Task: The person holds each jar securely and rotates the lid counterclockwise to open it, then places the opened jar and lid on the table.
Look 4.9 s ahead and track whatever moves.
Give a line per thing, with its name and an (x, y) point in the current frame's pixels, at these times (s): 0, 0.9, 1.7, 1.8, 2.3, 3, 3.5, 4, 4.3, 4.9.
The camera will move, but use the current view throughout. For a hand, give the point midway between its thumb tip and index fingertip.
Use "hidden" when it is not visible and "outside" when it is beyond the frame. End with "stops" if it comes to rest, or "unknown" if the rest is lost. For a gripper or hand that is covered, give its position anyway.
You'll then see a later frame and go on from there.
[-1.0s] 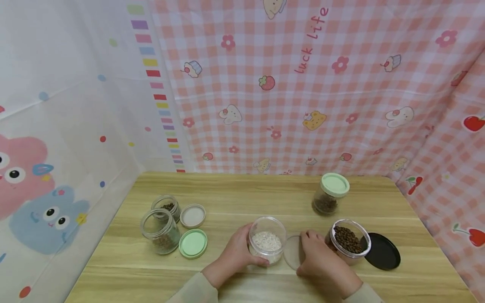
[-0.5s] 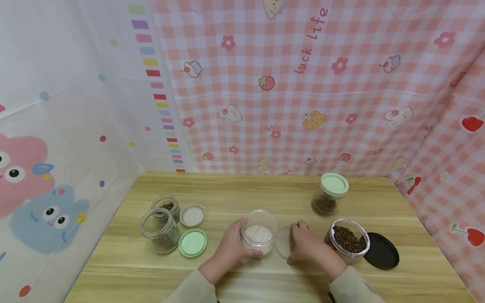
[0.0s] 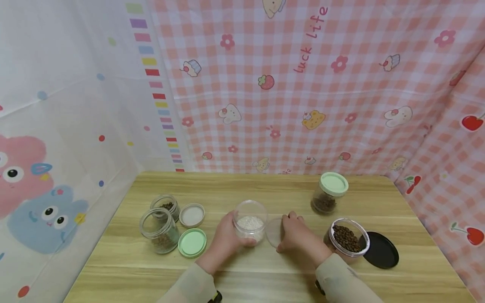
clear jar of white grains: (250, 223) (236, 204) (227, 192) (227, 192) (223, 188) stops
transparent round lid: (277, 233) (261, 216) (251, 202) (251, 201) (247, 197) (247, 196) (247, 196) (246, 196) (251, 196) (251, 196)
left hand: (246, 222) (233, 206) (225, 195) (225, 193) (223, 190) (222, 189) (222, 189) (221, 189) (217, 187) (225, 181)
right hand: (278, 230) (262, 214) (253, 203) (252, 202) (249, 198) (247, 194) (246, 193) (247, 197) (255, 200) (281, 207)

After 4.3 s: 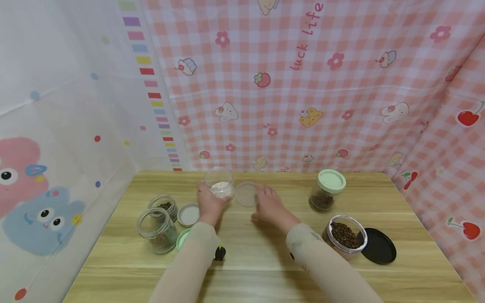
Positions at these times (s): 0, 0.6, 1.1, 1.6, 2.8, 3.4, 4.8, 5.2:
tall clear jar of brown beans: (323, 198) (323, 198) (323, 198) (323, 198) (325, 197) (318, 204) (288, 220) (280, 226)
mint green lid: (331, 180) (331, 180) (331, 180) (331, 180) (330, 181) (325, 187) (293, 203) (284, 208)
left hand: (215, 186) (223, 180) (254, 191) (286, 193) (318, 185) (312, 191) (281, 208) (272, 214)
right hand: (253, 198) (279, 205) (319, 206) (339, 195) (329, 183) (322, 190) (293, 206) (285, 212)

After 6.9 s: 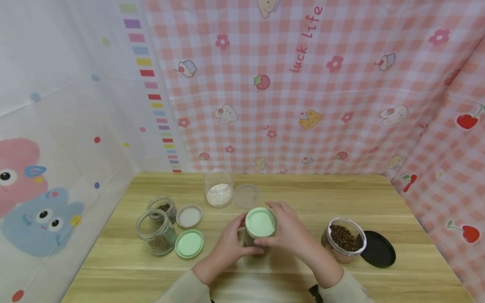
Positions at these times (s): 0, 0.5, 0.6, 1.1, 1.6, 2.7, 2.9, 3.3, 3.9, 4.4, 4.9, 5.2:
right hand: (259, 219) (254, 220) (253, 220) (248, 224) (249, 222) (249, 232) (245, 224) (249, 225) (248, 220) (243, 224) (248, 229) (244, 220)

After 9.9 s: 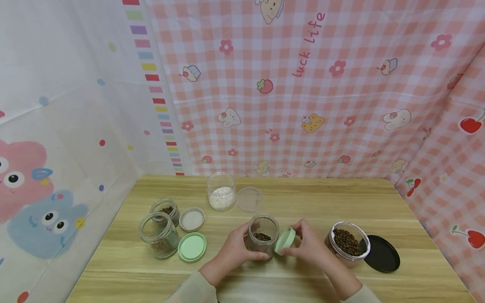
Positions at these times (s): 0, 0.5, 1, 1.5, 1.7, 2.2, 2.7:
right hand: (282, 236) (280, 238) (283, 243) stops

